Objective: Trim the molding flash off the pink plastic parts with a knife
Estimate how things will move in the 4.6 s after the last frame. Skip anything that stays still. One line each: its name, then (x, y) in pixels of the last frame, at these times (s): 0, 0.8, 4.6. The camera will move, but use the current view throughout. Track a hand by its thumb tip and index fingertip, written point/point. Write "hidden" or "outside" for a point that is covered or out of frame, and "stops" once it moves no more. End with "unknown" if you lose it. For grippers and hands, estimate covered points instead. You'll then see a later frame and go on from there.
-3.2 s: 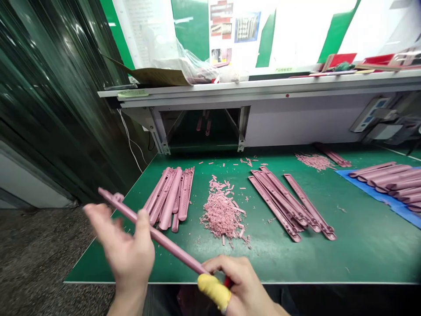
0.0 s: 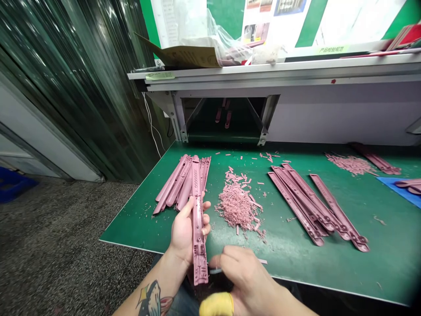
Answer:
red-handled knife: (218, 270) hidden (250, 210)
left hand: (198, 197)/(205, 196) (207, 199)/(204, 192) (205, 216)/(204, 210)

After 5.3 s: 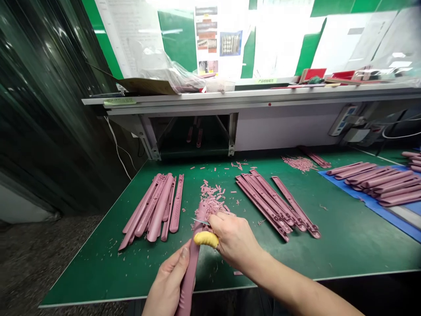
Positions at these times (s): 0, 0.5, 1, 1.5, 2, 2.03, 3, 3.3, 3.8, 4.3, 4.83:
red-handled knife: (209, 225) (209, 230) (209, 236) (229, 201) (224, 204) (221, 205) (208, 247) (203, 261) (209, 222) (207, 227) (209, 235)
long pink plastic shell: (190, 270) (175, 250) (189, 251) (198, 252) (194, 252) (192, 252) (176, 254) (173, 262) (192, 261) (191, 261) (171, 262)
left hand: (193, 245)/(198, 239) (174, 205)/(181, 211) (190, 218)/(194, 213) (200, 232)/(203, 230) (202, 241)/(203, 234) (201, 239)/(202, 233) (180, 205)/(181, 198) (177, 209)/(178, 205) (191, 255)/(195, 239) (189, 258)/(191, 240) (172, 233)/(174, 218)

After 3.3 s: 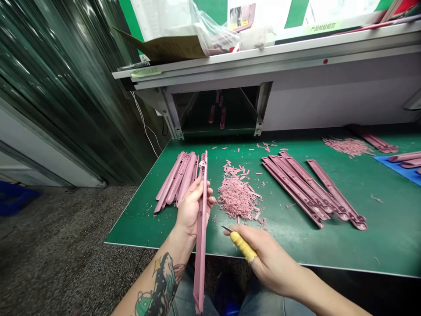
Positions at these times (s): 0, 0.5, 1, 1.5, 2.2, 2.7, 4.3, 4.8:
red-handled knife: (231, 232) (241, 196) (240, 200) (239, 209) (234, 251) (238, 245) (246, 234) (242, 228)
long pink plastic shell: (202, 228) (224, 229) (222, 229) (203, 227) (169, 216) hidden (171, 237) (177, 214)
left hand: (204, 183)/(205, 179) (223, 224)/(225, 211) (221, 226)/(221, 211) (204, 202)/(203, 190) (188, 250)/(173, 204) unknown
right hand: (246, 245)/(227, 236) (232, 198)/(235, 214) (234, 203)/(241, 222) (246, 221)/(231, 210) (226, 257)/(220, 256) (225, 246)/(219, 246) (246, 235)/(252, 243) (239, 228)/(248, 235)

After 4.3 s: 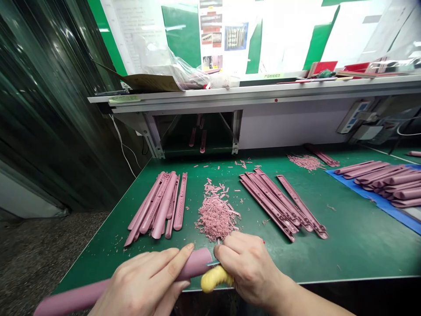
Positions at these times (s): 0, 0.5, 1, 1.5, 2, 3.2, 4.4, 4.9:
red-handled knife: (219, 262) (215, 256) (223, 259) (216, 249) (206, 285) (207, 286) (203, 146) (211, 175)
long pink plastic shell: (135, 281) (145, 250) (153, 226) (162, 254) (176, 246) (190, 241) hidden hidden
long pink plastic shell: (203, 140) (203, 140) (203, 140) (203, 140) (203, 140) (203, 140) (200, 144) (190, 179)
right hand: (217, 265)/(226, 272) (210, 257)/(222, 262) (205, 283)/(220, 275) (220, 264)/(213, 265) outside/(203, 307) (208, 295)/(200, 283) (201, 147)/(203, 145) (200, 165)/(202, 175)

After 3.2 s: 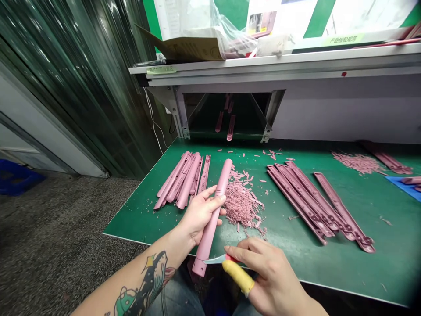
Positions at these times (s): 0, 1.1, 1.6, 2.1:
red-handled knife: (230, 258) (232, 128) (246, 155) (225, 145)
long pink plastic shell: (231, 128) (229, 124) (222, 156) (202, 176)
right hand: (230, 266)/(223, 254) (229, 129)/(231, 127) (235, 142)/(234, 154) (219, 144)/(218, 147)

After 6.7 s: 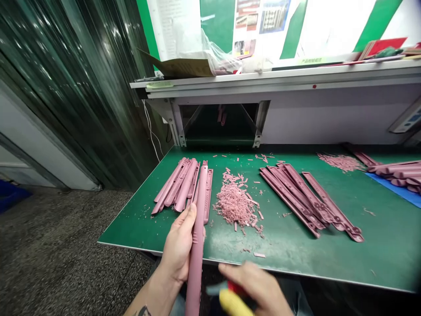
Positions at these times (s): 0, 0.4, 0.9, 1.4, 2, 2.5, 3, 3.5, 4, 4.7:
red-handled knife: (232, 233) (231, 242) (261, 184) (255, 192) (241, 211) (239, 209) (238, 208) (238, 211) (235, 242) (232, 280)
long pink plastic shell: (197, 239) (206, 243) (222, 236) (221, 238) (220, 256) (198, 244) (219, 236) (219, 241) (209, 239) (174, 234)
left hand: (193, 202)/(201, 211) (207, 213)/(211, 211) (217, 229)/(224, 226) (226, 250)/(224, 229) (224, 239)/(222, 225) (202, 196)/(203, 190) (218, 233)/(219, 219) (219, 243)/(218, 227) (209, 228)/(209, 215) (185, 270)/(177, 222)

